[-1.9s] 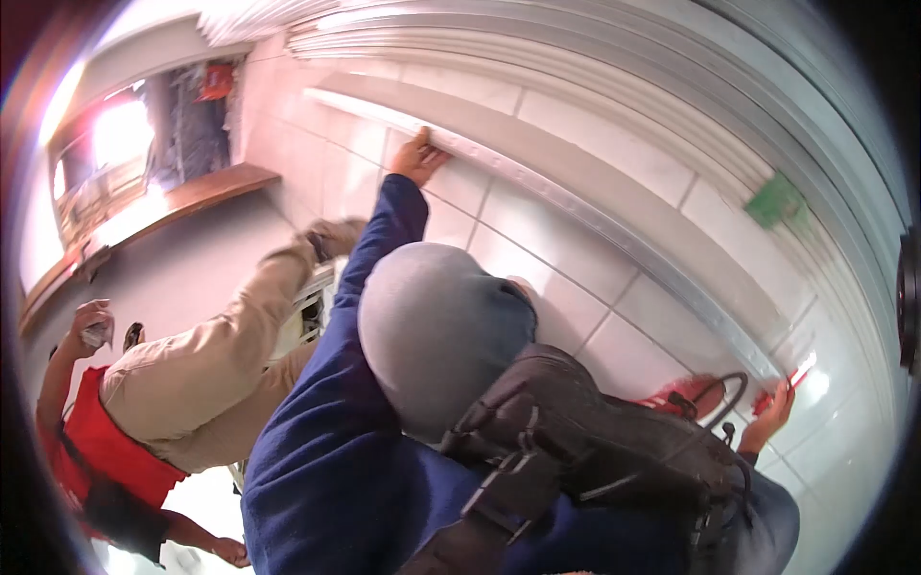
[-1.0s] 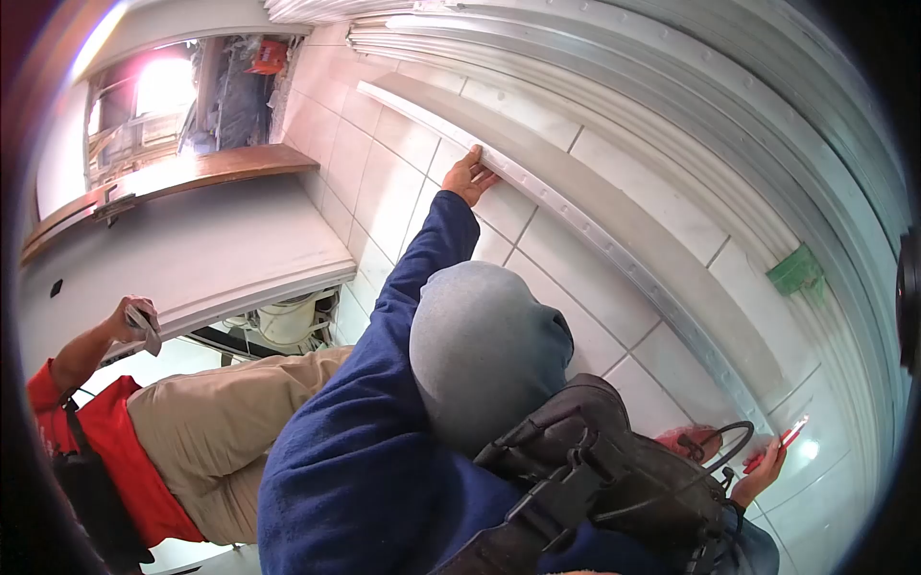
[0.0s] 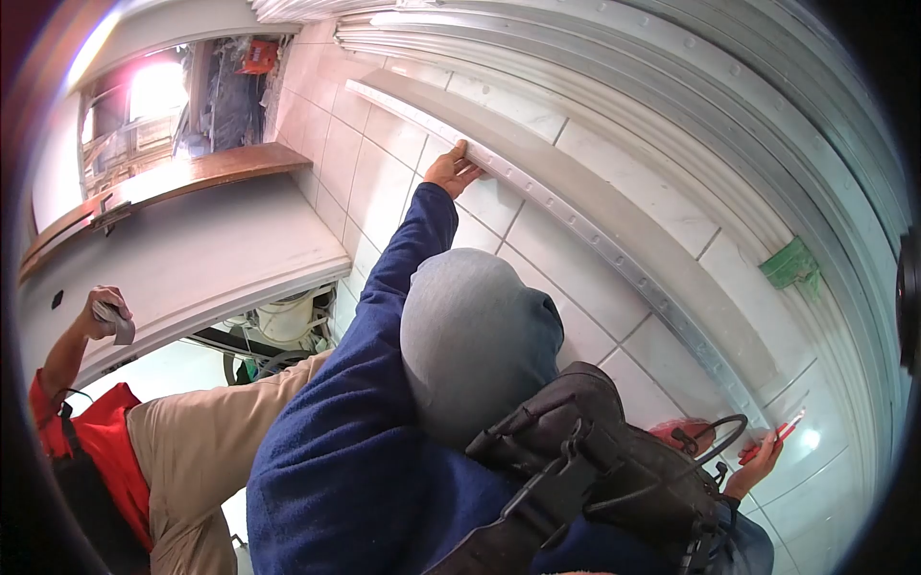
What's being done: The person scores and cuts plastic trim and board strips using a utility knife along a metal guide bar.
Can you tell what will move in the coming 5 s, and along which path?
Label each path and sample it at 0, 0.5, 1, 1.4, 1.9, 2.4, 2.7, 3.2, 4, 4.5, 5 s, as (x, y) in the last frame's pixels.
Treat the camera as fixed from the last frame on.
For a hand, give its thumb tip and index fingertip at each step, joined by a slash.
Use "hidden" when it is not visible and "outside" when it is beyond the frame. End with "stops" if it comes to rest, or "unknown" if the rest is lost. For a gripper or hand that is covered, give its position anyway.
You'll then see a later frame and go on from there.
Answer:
red utility knife: (771, 438) (770, 436) (781, 437) (773, 440) (773, 436) (773, 436) (775, 437) (778, 450) outside (814, 359) (564, 180)
metal guide bar: (578, 224) (606, 251) (660, 305) (621, 263) (590, 236) (566, 216) (569, 217) (589, 235) (611, 239) (518, 178) (494, 162)
left hand: (461, 141)/(468, 147) (469, 159)/(470, 157) (454, 139)/(465, 144) (466, 158)/(465, 145) (461, 140)/(468, 146) (462, 141)/(470, 147) (461, 140)/(470, 146) (434, 132)/(438, 142) (451, 121)/(446, 127) (442, 130)/(438, 140) (431, 124)/(423, 133)
right hand: (776, 434)/(770, 431) (770, 435)/(777, 423) (773, 437)/(773, 431) (771, 435)/(777, 425) (776, 433)/(769, 430) (775, 433)/(771, 430) (775, 432)/(770, 430) (780, 449)/(776, 441) outside (807, 365)/(817, 342) (553, 186)/(567, 186)

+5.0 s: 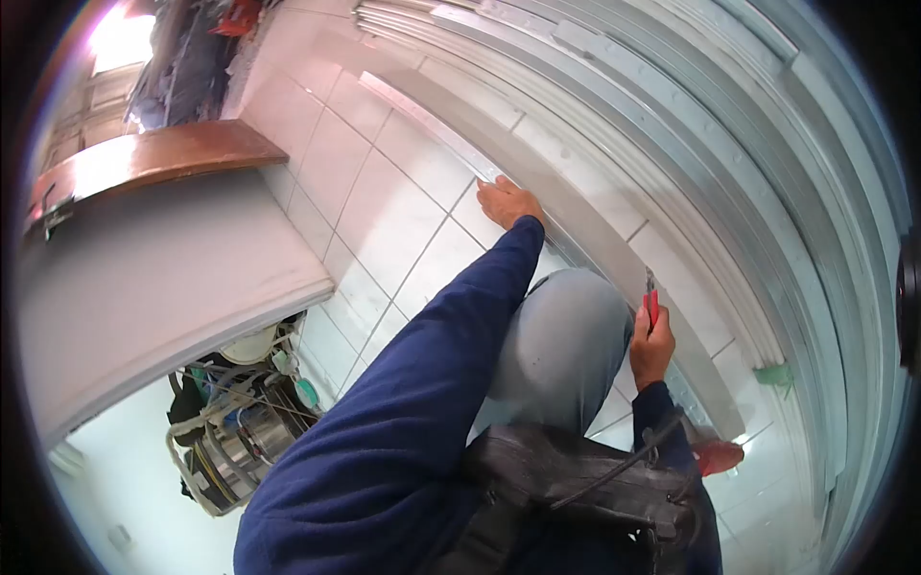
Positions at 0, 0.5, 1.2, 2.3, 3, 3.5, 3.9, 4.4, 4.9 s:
red utility knife: (652, 303) (620, 263) (528, 184) (518, 177) (708, 412) (636, 299) (711, 411) (751, 488) (724, 450)
metal guide bar: (561, 240) (547, 229) (532, 214) (529, 215) (565, 259) (559, 276) (585, 313) (590, 322) (604, 317)
left hand: (497, 177)/(478, 180) (454, 146)/(462, 158) (451, 147)/(459, 158) (451, 147)/(459, 159) (454, 149)/(462, 161) (464, 146)/(454, 152) (469, 142)/(455, 147) (454, 147)/(441, 145) (467, 143)/(462, 166)
right hand: (644, 309)/(649, 305) (619, 274)/(624, 265) (544, 197)/(547, 195) (533, 189)/(537, 185) (714, 422)/(717, 414) (645, 321)/(648, 314) (714, 430)/(717, 417) (752, 480)/(749, 484) (727, 444)/(726, 445)

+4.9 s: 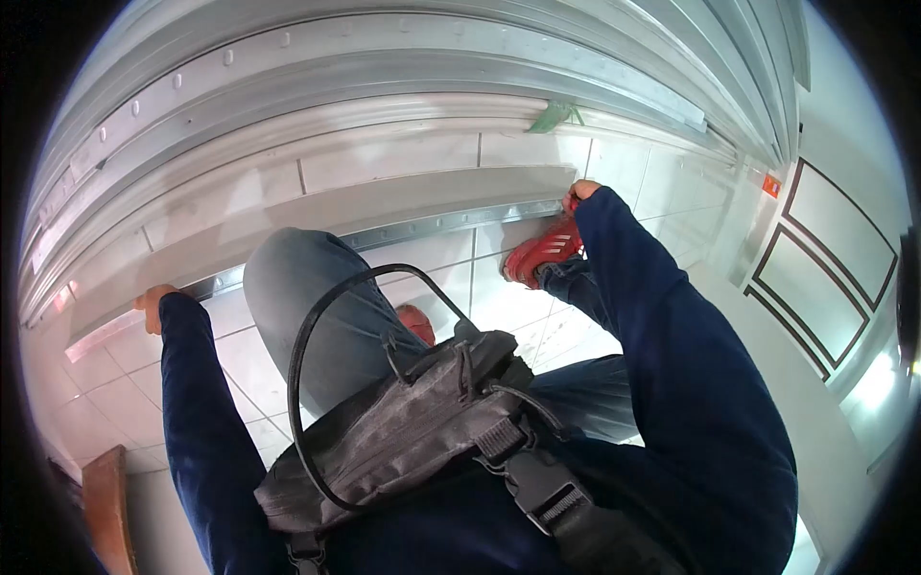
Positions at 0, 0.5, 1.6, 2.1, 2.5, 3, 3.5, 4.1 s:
red utility knife: (571, 201) (565, 201) (230, 233) (208, 260) (419, 205) (535, 192) (576, 189) (524, 163)
metal guide bar: (360, 239) (358, 244) (239, 260) (235, 264) (280, 252) (324, 246) (332, 242) (286, 239)
left hand: (141, 298)/(159, 310) (137, 303)/(159, 316) (134, 306)/(155, 307) (132, 305)/(152, 309) (134, 303)/(155, 307) (139, 295)/(151, 303) (142, 288)/(136, 306) (146, 297)/(151, 306)
right hand: (569, 194)/(568, 196) (565, 206)/(569, 214) (250, 236)/(247, 222) (227, 252)/(226, 244) (449, 206)/(442, 199) (560, 208)/(549, 188) (593, 199)/(586, 186) (538, 180)/(530, 160)

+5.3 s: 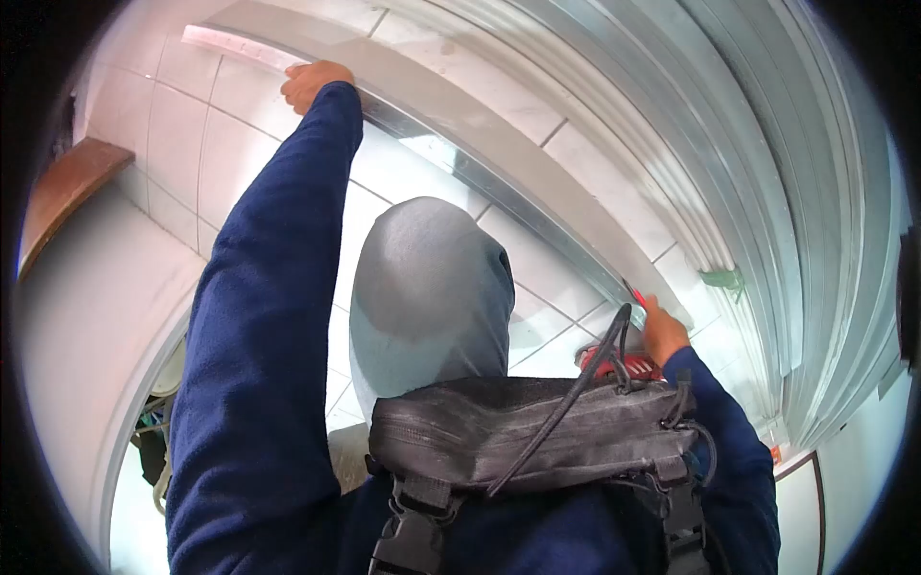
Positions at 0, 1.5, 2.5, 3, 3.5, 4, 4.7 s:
red utility knife: (638, 298) (705, 325) (667, 339) (663, 333) (675, 351) (705, 333) (688, 321)
metal guide bar: (460, 164) (461, 235) stops
long board strip, grey with brown back: (482, 132) (558, 178) (515, 131) (513, 115) (543, 146) (576, 170) (560, 184)
left hand: (290, 73)/(302, 87) (477, 197)/(503, 158) (480, 156)/(465, 162) (462, 127)/(446, 134) (457, 135)/(450, 146) (541, 164)/(553, 132) (533, 170)/(537, 152)
right hand: (648, 315)/(650, 307) (698, 331)/(708, 321) (652, 343)/(682, 319) (657, 341)/(682, 317) (671, 362)/(680, 344) (698, 344)/(706, 334) (681, 334)/(688, 328)

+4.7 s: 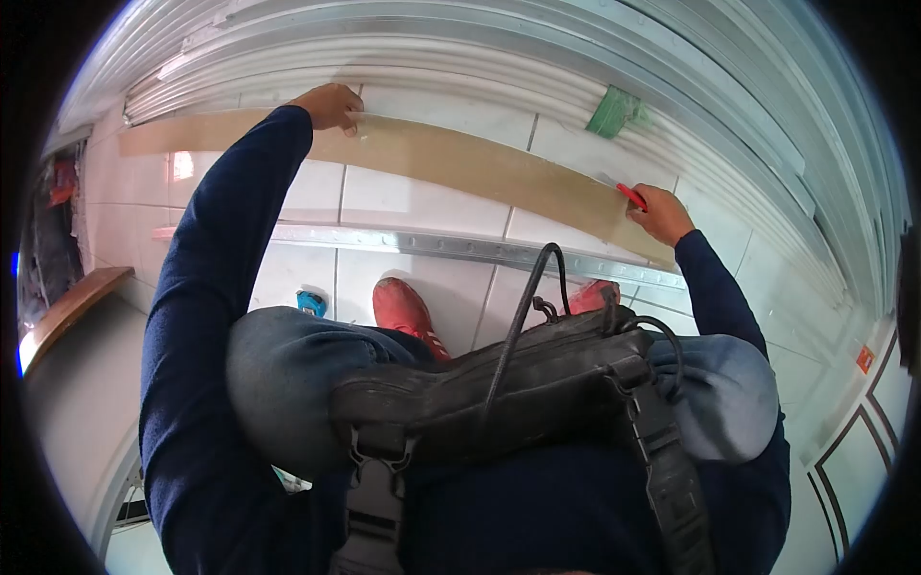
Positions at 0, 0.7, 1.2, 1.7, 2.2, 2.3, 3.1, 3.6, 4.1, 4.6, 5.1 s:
red utility knife: (630, 196) (692, 205) (681, 202) (661, 214) (673, 218) (682, 225) (322, 190) (256, 187) (247, 187) (254, 183) (293, 175)
long board strip, grey with brown back: (446, 160) (435, 138) (437, 151) (410, 168) (403, 159) (412, 156) (409, 163) (382, 169) (361, 173) (383, 174) (458, 187)
left hand: (348, 132)/(351, 120) (394, 121)/(392, 103) (379, 134)/(380, 121) (327, 135)/(328, 125) (310, 134)/(307, 122) (320, 134)/(315, 124) (336, 141)/(336, 137) (349, 158)/(351, 156) (348, 155)/(348, 154) (347, 161)/(351, 155) (385, 159)/(391, 151)
right hand: (633, 215)/(638, 205) (690, 211)/(695, 194) (678, 213)/(683, 187) (657, 219)/(664, 205) (671, 225)/(676, 213) (681, 231)/(684, 217) (314, 205)/(315, 189) (260, 198)/(266, 179) (248, 195)/(256, 179) (258, 192)/(271, 174) (299, 199)/(311, 182)

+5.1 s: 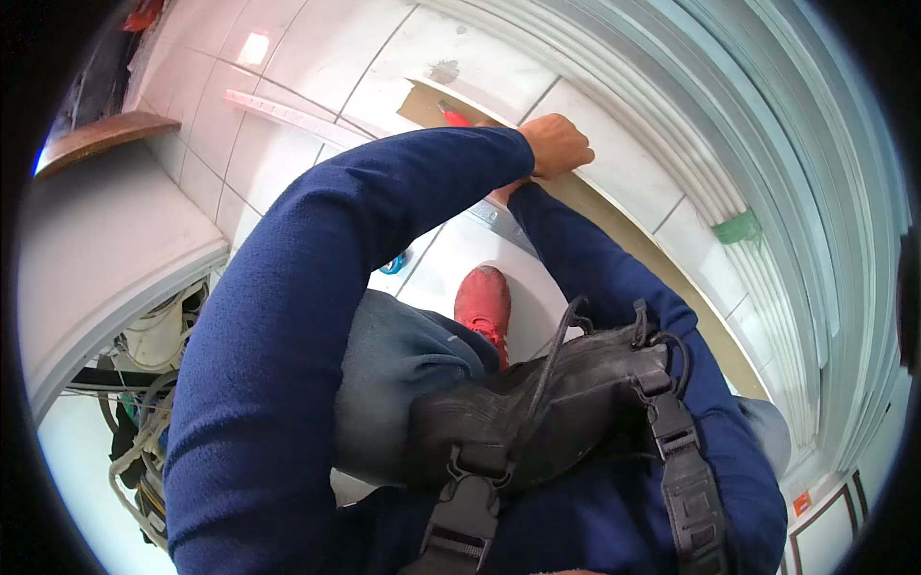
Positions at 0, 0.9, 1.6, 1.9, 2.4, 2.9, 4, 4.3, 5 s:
red utility knife: (455, 118) (570, 190) (693, 308) (754, 358) (744, 414) (770, 414) (780, 406) stops
long board strip, grey with brown back: (619, 227) (660, 267) (663, 267) (659, 281) (707, 325) (669, 290) (655, 286) stops
left hand: (566, 163)/(574, 158) (579, 160)/(589, 156) (568, 152)/(583, 145) (502, 131)/(517, 123) (637, 235)/(643, 224) (524, 170)/(519, 162) (490, 170)/(497, 152) (480, 177)/(484, 147) (497, 182)/(502, 157)
right hand: (454, 147)/(464, 135) (567, 205)/(581, 203) (692, 328)/(699, 321) (747, 372)/(747, 369) (745, 415)/(742, 411) (774, 408)/(774, 408) (781, 399)/(779, 397) (783, 410)/(781, 406) (782, 399)/(781, 393)

